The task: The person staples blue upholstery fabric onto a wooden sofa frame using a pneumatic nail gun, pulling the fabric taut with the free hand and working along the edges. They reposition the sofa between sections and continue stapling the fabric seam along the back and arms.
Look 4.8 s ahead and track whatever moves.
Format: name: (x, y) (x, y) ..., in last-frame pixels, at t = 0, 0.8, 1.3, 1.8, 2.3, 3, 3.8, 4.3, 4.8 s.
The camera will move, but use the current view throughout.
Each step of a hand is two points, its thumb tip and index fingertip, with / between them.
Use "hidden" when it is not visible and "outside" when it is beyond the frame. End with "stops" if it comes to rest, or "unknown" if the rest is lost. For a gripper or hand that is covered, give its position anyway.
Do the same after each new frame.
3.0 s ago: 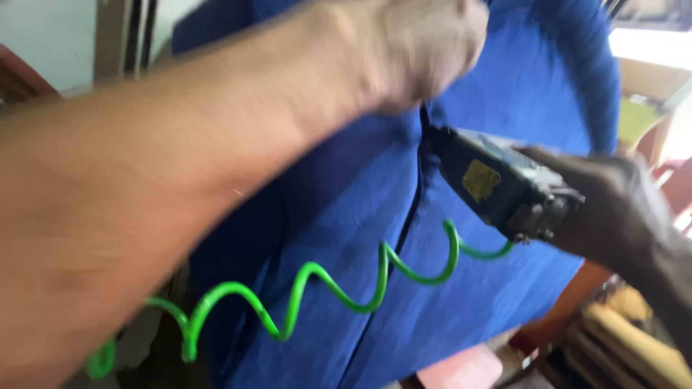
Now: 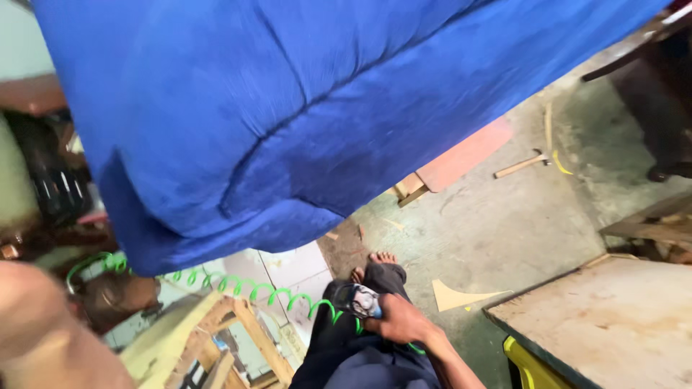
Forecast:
blue pneumatic nail gun: (362, 301) (411, 327) (431, 356) (440, 343) (348, 226) (371, 144) (478, 298) (611, 329) outside
green coiled air hose: (243, 289) (238, 326) (271, 335) (246, 334) (258, 273) (269, 253) (299, 321) (462, 297) (609, 316)
left hand: (55, 233)/outside (292, 228)/(315, 196) (342, 261)/(368, 241) (377, 146)/(396, 96) (276, 153)/(215, 79) (323, 101)/(235, 15) (402, 122)/(441, 82) (601, 12)/outside (549, 79)/(565, 32)
right hand: (368, 325)/(370, 312) (394, 334)/(390, 345) (408, 352)/(405, 362) (415, 337)/(412, 344) (329, 242)/(334, 217) (355, 170)/(362, 142) (456, 303)/(456, 290) (583, 320)/(580, 313) outside

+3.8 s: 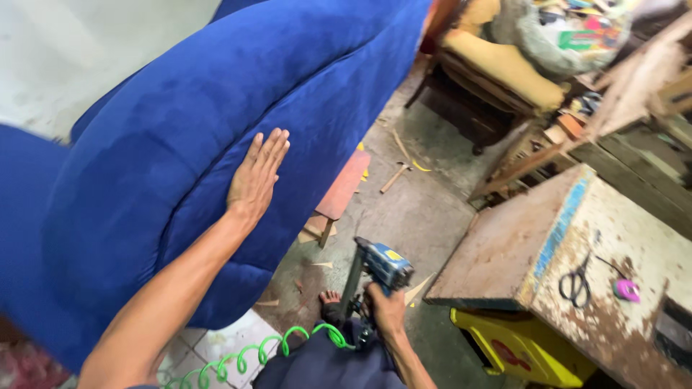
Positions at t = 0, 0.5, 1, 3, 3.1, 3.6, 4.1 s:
blue pneumatic nail gun: (381, 270) (466, 250) (567, 279) hidden outside outside hidden
green coiled air hose: (254, 352) (363, 270) (449, 238) hidden outside stops
left hand: (276, 173)/(288, 139) (359, 78)/(372, 45) (354, 118)/(349, 91) unknown
right hand: (368, 281)/(365, 273) (449, 253)/(447, 250) (575, 260)/(569, 267) unknown

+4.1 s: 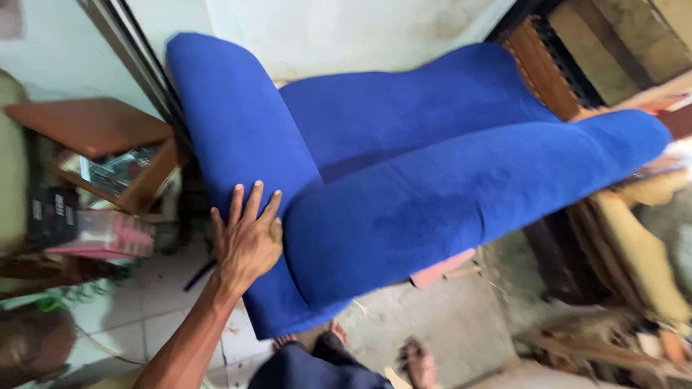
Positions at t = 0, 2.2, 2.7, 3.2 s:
right hand: (406, 332)/(405, 323) (596, 167)/(600, 149) (573, 148)/(564, 131) (652, 114)/(641, 113)

